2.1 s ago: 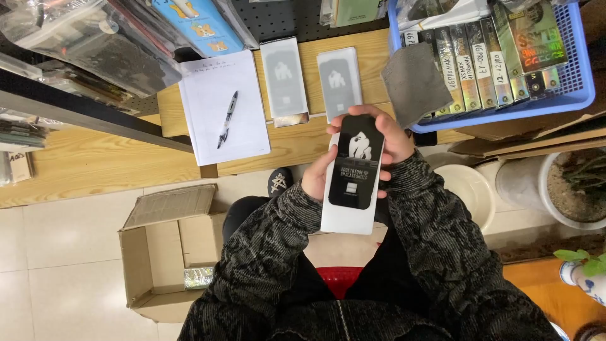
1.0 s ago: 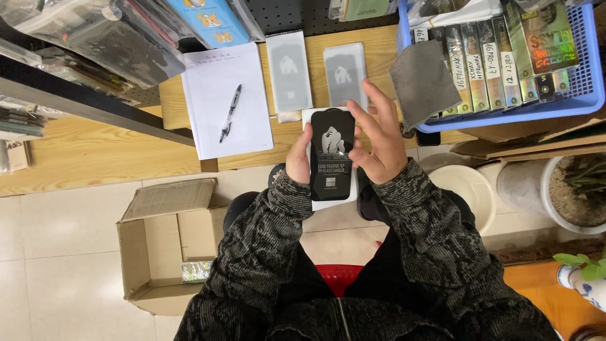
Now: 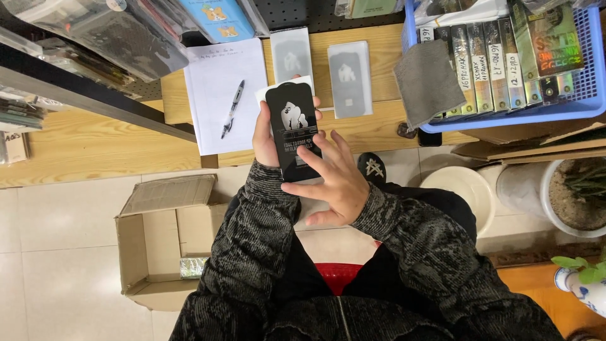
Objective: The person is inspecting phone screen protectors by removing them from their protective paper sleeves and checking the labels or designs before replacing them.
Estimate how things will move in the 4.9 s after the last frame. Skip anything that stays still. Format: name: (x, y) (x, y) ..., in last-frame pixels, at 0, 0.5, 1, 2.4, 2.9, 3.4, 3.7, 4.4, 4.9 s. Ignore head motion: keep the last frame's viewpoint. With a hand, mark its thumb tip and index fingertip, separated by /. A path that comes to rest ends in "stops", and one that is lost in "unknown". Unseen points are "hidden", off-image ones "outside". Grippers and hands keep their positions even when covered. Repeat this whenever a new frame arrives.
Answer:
black screen protector with gorilla print: (294, 132) (327, 150) (324, 147) (313, 139) (324, 145) (343, 165) (337, 155) (325, 145) (299, 134)
white translucent paper sleeve: (292, 131) (326, 154) (323, 151) (311, 143) (321, 156) (337, 169) (332, 160) (323, 152) (301, 136)
left hand: (261, 103)/(301, 84) (305, 112)/(340, 103) (305, 108)/(339, 101) (289, 108)/(319, 85) (297, 108)/(342, 96) (336, 133)/(357, 123) (306, 119)/(354, 128) (301, 118)/(337, 112) (264, 104)/(309, 95)
right hand: (306, 228)/(281, 191) (343, 171)/(325, 133) (341, 172)/(339, 117) (320, 217)/(298, 174) (321, 191)/(305, 153) (346, 166)/(342, 111) (353, 158)/(348, 105) (353, 160)/(341, 108) (335, 181)/(318, 134)

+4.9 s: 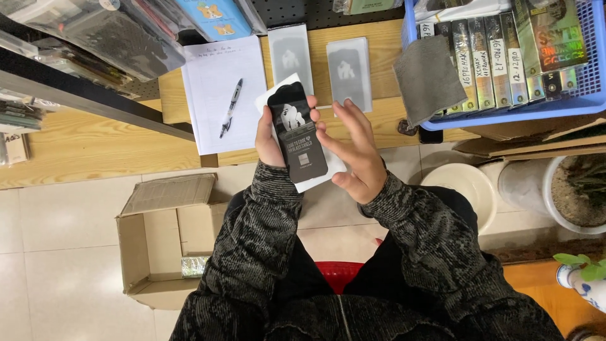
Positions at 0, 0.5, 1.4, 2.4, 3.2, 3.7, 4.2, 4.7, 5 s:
black screen protector with gorilla print: (297, 133) (282, 121) (281, 120) (321, 135) (344, 147) (345, 140) (360, 138) stops
white translucent paper sleeve: (299, 134) (285, 129) (290, 143) (308, 142) (332, 144) (328, 140) (304, 129) (321, 139) (322, 139)
left hand: (262, 102)/(308, 93) (246, 104)/(257, 79) (239, 101)/(260, 76) (305, 112)/(311, 84) (364, 150)/(342, 92) (361, 148)/(330, 93) (309, 123)/(303, 84) (328, 115)/(336, 104) (326, 116)/(330, 102)
right hand: (334, 180)/(316, 133) (320, 205)/(300, 161) (331, 182)/(319, 136) (333, 185)/(312, 149) (357, 133)/(361, 92) (357, 120)/(354, 91) (392, 100)/(346, 94) (400, 105)/(354, 129) (401, 97)/(344, 127)

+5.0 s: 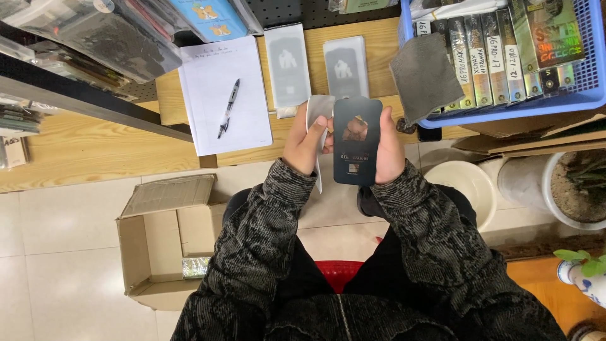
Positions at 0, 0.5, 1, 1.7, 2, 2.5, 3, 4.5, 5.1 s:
black screen protector with gorilla print: (356, 140) (356, 141) (357, 143) (355, 142) (354, 138) (349, 124) (324, 127) (320, 133) (322, 135)
white translucent paper sleeve: (319, 138) (320, 138) (320, 140) (315, 133) (316, 129) (337, 133) (322, 154) stops
left hand: (322, 116)/(327, 101) (320, 114)/(326, 99) (320, 115)/(327, 98) (324, 114)/(317, 91) (335, 121)/(314, 87) (356, 136)/(342, 97) (285, 113)/(351, 115) (285, 119)/(350, 126) (296, 126)/(344, 120)
right hand: (397, 96)/(340, 126) (391, 97)/(329, 116) (399, 106)/(337, 121) (391, 110)/(344, 97) (383, 112)/(354, 89) (359, 117)/(367, 90) (350, 107)/(359, 140) (349, 128)/(354, 152) (348, 134)/(352, 148)

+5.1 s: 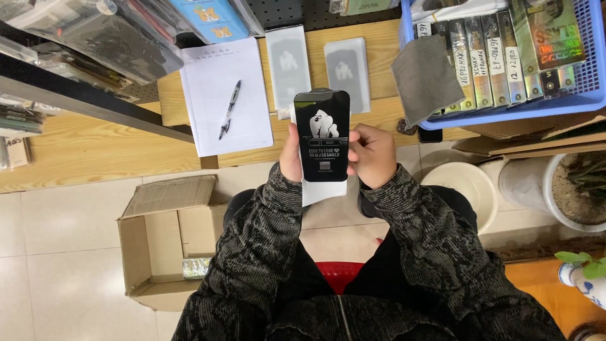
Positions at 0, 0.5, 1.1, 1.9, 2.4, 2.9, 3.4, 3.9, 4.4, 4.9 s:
black screen protector with gorilla print: (323, 135) (324, 132) (336, 140) (343, 145) (348, 131) (411, 102) (400, 106) (359, 129) (345, 153) (343, 156)
white translucent paper sleeve: (322, 158) (323, 157) (324, 158) (324, 157) (335, 147) (327, 128) (335, 132) (349, 148) (345, 153) (343, 155)
left hand: (298, 127)/(345, 121) (292, 122)/(350, 127) (311, 120)/(346, 118) (329, 123)/(362, 142) (354, 137)/(354, 114) (331, 125)/(339, 116) (336, 127)/(346, 112) (353, 141)/(353, 128) (351, 132)/(341, 126) (351, 133)/(342, 125)
right hand: (349, 135)/(353, 148) (353, 120)/(350, 138) (346, 167)/(333, 118) (389, 100)/(391, 93) (353, 124)/(370, 87) (459, 95)/(455, 69) (447, 93)/(438, 77) (365, 118)/(375, 99) (359, 132)/(355, 119) (354, 133)/(351, 125)

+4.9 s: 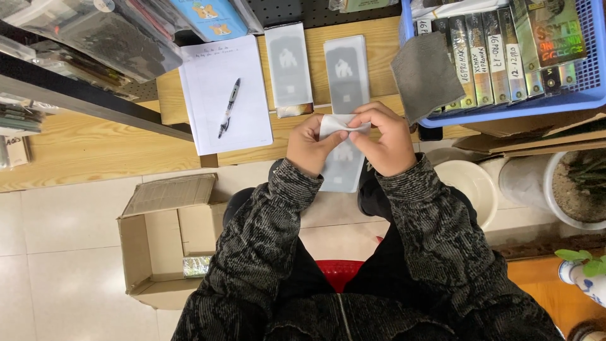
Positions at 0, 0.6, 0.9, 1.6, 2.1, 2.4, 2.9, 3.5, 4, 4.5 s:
black screen protector with gorilla print: (343, 154) (311, 139) (324, 123) (357, 154) (336, 160) (301, 135) (299, 112) (323, 85) (281, 68) (288, 65)
white translucent paper sleeve: (343, 153) (311, 138) (323, 122) (357, 153) (336, 160) (300, 136) (298, 113) (323, 86) (280, 69) (287, 66)
left hand: (350, 132)/(342, 124) (278, 100)/(288, 104) (311, 104)/(314, 107) (362, 139)/(349, 148) (334, 121)/(338, 129) (282, 95)/(290, 99) (251, 87)/(268, 84) (310, 114)/(304, 101) (277, 87)/(277, 80) (296, 96)/(280, 84)
right hand: (353, 131)/(350, 124) (317, 176)/(318, 188) (311, 160)/(310, 174) (368, 110)/(371, 134) (354, 113)/(358, 139) (331, 144)/(335, 163) (330, 148)/(331, 162) (339, 123)/(339, 136) (323, 147)/(322, 150) (318, 157)/(317, 153)

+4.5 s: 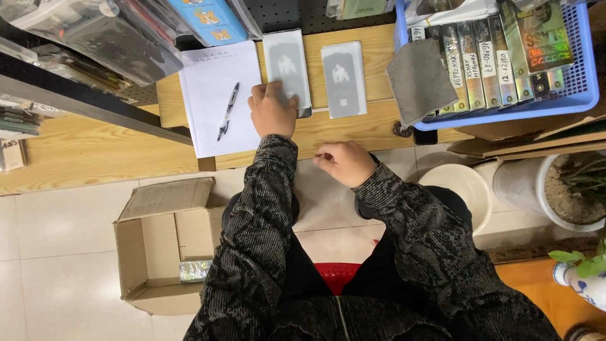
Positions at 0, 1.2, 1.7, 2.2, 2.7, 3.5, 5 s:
black screen protector with gorilla print: (342, 81) (343, 83) (340, 95) (301, 119) (318, 122) (307, 113) (350, 154)
white translucent paper sleeve: (344, 80) (345, 82) (342, 94) (301, 118) (320, 125) (313, 130) (346, 184)
left hand: (294, 101)/(279, 89) (302, 99)/(284, 81) (302, 105)/(288, 89) (291, 104)/(295, 107) (320, 113)/(319, 118) (301, 107)/(322, 100) (327, 135)/(373, 139)
right hand: (316, 160)/(315, 156) (346, 109)/(346, 118) (345, 120)/(342, 128) (312, 162)/(314, 167) (311, 154)/(313, 161) (323, 168)/(327, 170) (384, 106)/(355, 97)

